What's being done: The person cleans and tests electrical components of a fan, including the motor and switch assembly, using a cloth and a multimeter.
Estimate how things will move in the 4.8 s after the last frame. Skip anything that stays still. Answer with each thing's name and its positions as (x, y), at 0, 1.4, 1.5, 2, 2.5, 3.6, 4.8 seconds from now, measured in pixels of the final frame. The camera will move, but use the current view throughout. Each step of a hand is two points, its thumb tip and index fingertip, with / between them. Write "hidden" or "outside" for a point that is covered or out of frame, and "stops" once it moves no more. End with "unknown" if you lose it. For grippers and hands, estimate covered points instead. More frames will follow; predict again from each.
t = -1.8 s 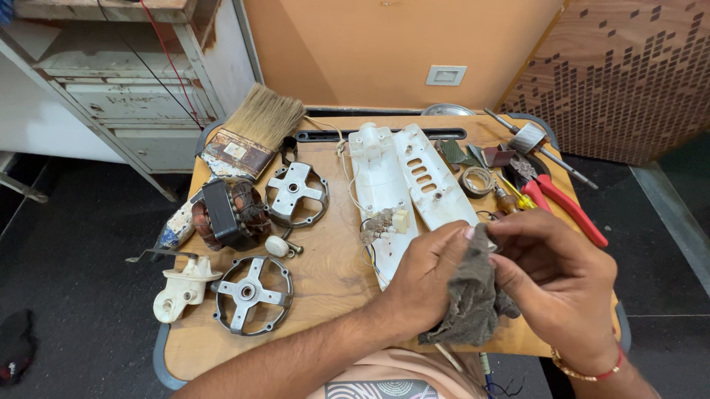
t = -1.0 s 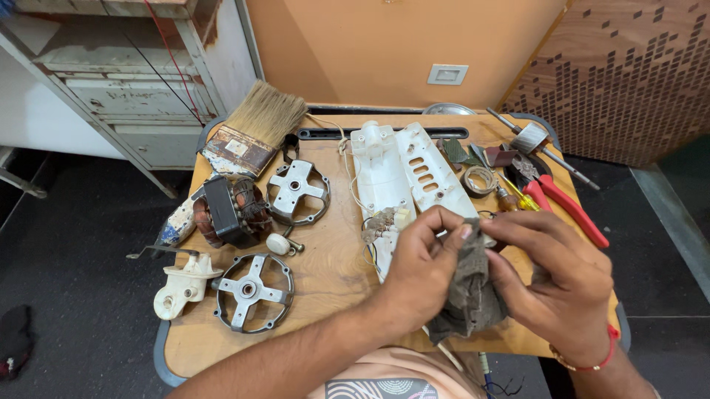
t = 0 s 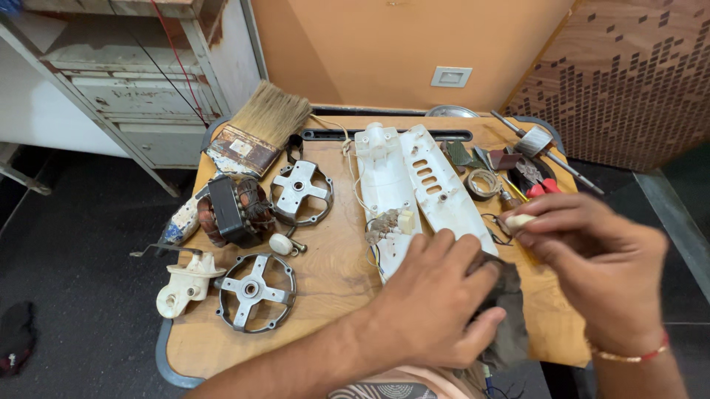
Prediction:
dark grey cloth: (505, 313) (407, 322) stops
cream plastic button cap: (518, 222) (408, 218) (411, 218) (409, 220) (415, 220) (391, 232) (400, 245)
push-button switch assembly: (387, 225) (385, 217) (383, 217) (386, 217) (407, 212) (401, 221) (410, 230)
left hand: (496, 320)/(488, 280) (384, 250)/(375, 211) (385, 249)/(375, 211) (387, 249)/(381, 210) (391, 243)/(388, 214) (392, 247)/(386, 207) (397, 261)/(392, 219)
right hand: (530, 239)/(531, 231) (415, 230)/(412, 206) (420, 228)/(415, 208) (418, 234)/(414, 213) (429, 230)/(430, 177) (415, 241)/(417, 202) (424, 255)/(424, 212)

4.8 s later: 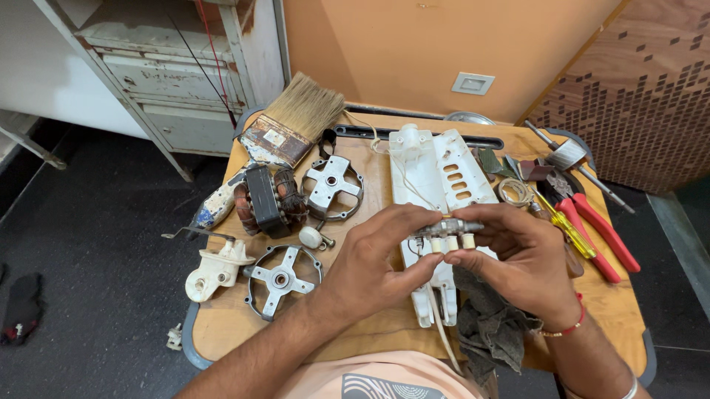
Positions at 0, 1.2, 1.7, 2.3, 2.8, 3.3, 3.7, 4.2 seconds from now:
cream plastic button cap: (437, 245) (444, 252) (445, 254) (447, 256) (491, 200) (500, 183) (486, 182) (476, 206)
push-button switch assembly: (448, 231) (458, 236) (458, 239) (457, 237) (475, 191) (482, 181) (469, 179) (461, 202)
left hand: (437, 260)/(435, 218) (432, 268)/(445, 216) (433, 268)/(444, 222) (457, 297)/(446, 219) (437, 248)/(440, 189) (427, 207)/(424, 196) (464, 234)/(431, 221) (441, 243)/(424, 211)
right hand: (457, 257)/(460, 214) (456, 268)/(470, 216) (454, 272)/(465, 222) (466, 273)/(461, 215) (514, 160)/(483, 153) (509, 142)/(469, 144) (486, 144)/(445, 148) (459, 206)/(452, 168)

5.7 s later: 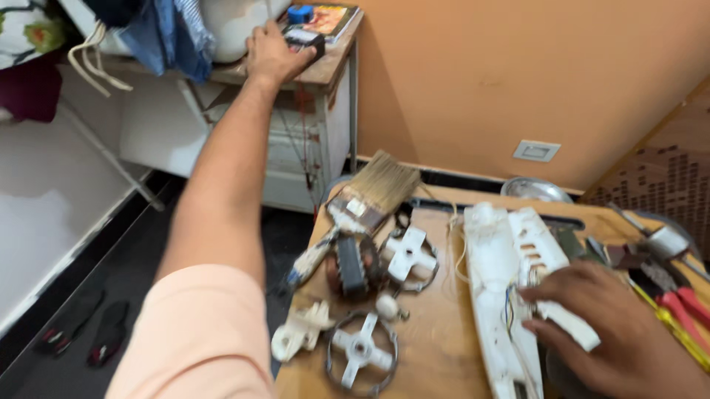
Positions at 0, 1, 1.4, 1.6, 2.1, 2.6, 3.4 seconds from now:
black analog multimeter: (303, 42) (294, 45) (430, 260) (442, 275) (453, 288) (434, 307) (435, 341)
red test probe with lead: hidden (322, 189) (316, 213) (313, 227) (302, 273) hidden hidden
left hand: (312, 56)/(272, 28) (297, 74)/(263, 18) (416, 304)/(403, 229) (422, 340)/(420, 275) (343, 318)/(342, 292) (321, 331)/(314, 314) (336, 274)/(359, 233)
right hand: (535, 329)/(531, 299) (572, 343)/(569, 327) (495, 267)/(459, 263) (477, 253)/(458, 242) (461, 243)/(450, 235) (445, 263)/(447, 242) (386, 316)/(376, 312)

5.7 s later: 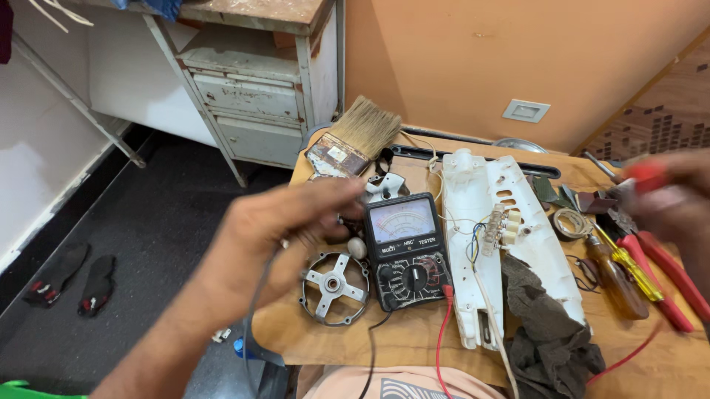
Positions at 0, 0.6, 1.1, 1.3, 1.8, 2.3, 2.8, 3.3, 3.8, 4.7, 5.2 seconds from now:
red test probe with lead: hidden (478, 239) (480, 259) (474, 259) (479, 255) (471, 258) (470, 258) (493, 252) (482, 279) hidden hidden
black test probe with lead: (357, 201) (430, 231) (425, 254) (425, 252) (418, 249) (419, 256) (417, 257) (415, 253) (424, 254) (436, 256) (436, 275)
left hand: (325, 218)/(353, 184) (390, 269)/(414, 246) (384, 299)/(411, 276) (385, 298)/(411, 277) (370, 297)/(399, 273) (381, 302)/(403, 282) (378, 302)/(402, 282) (377, 299)/(401, 277) (385, 299)/(406, 282) (347, 294)/(386, 256) (429, 291)/(432, 264)

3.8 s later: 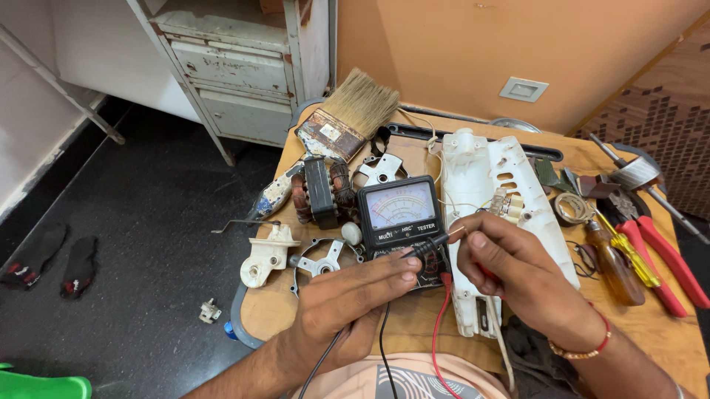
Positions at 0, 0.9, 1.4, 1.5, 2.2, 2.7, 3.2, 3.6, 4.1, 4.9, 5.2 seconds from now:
red test probe with lead: (486, 269) hidden hidden hidden (477, 263) hidden hidden hidden hidden (609, 209) (615, 237)
black test probe with lead: (428, 245) (438, 246) (439, 267) (443, 262) (378, 281) (409, 301) (426, 262) (446, 264) (450, 266) (465, 244) (474, 224)
left hand: (385, 293)/(409, 276) (344, 287)/(387, 247) (433, 285)/(436, 255) (435, 277)/(437, 254) (399, 298)/(369, 268) (385, 309)/(375, 290) (422, 274)/(400, 273) (446, 274)/(424, 273) (449, 277)/(428, 275) (443, 272)/(453, 236) (448, 257)/(463, 229)
right hand: (476, 237)/(452, 244) (482, 235)/(473, 251) (461, 260)/(460, 264) (465, 249)/(468, 263) (436, 285)/(447, 250) (443, 287)/(453, 270) (476, 268)/(454, 267) (468, 257)/(450, 262) (467, 262)/(456, 268) (610, 220)/(598, 184) (624, 220)/(616, 220)

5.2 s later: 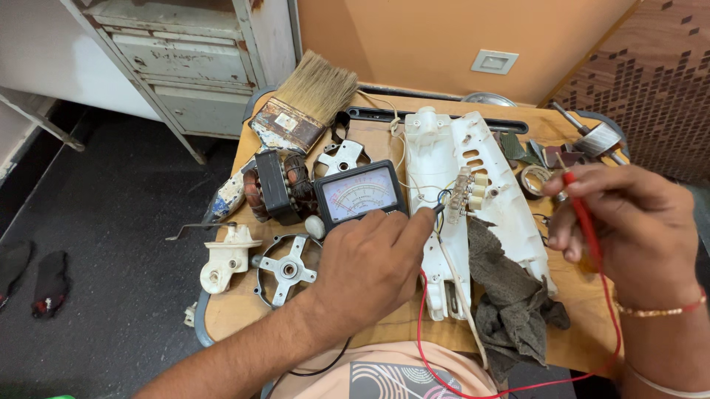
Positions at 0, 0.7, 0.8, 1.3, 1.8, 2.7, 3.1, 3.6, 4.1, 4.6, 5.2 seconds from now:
red test probe with lead: (580, 213) (567, 197) (557, 207) (535, 213) (529, 222) (526, 232) (526, 234) (546, 225) (553, 174) (529, 134) (534, 132)
black test probe with lead: (437, 209) (435, 215) (436, 214) (437, 206) (448, 189) stops
left hand: (414, 245)/(426, 216) (420, 252)/(426, 218) (421, 251)/(428, 218) (422, 247)/(431, 213) (438, 233)/(446, 196) (460, 232)/(454, 209) (458, 231)/(451, 207) (450, 231)/(451, 202) stops
right hand: (589, 195)/(580, 195) (520, 208)/(517, 198) (507, 215)/(504, 204) (486, 221)/(487, 210) (483, 222)/(486, 216) (481, 223)/(483, 213) (478, 225)/(481, 214) (495, 213)/(495, 201) (529, 166)/(509, 158) (514, 136)/(502, 150) (520, 130)/(509, 142)

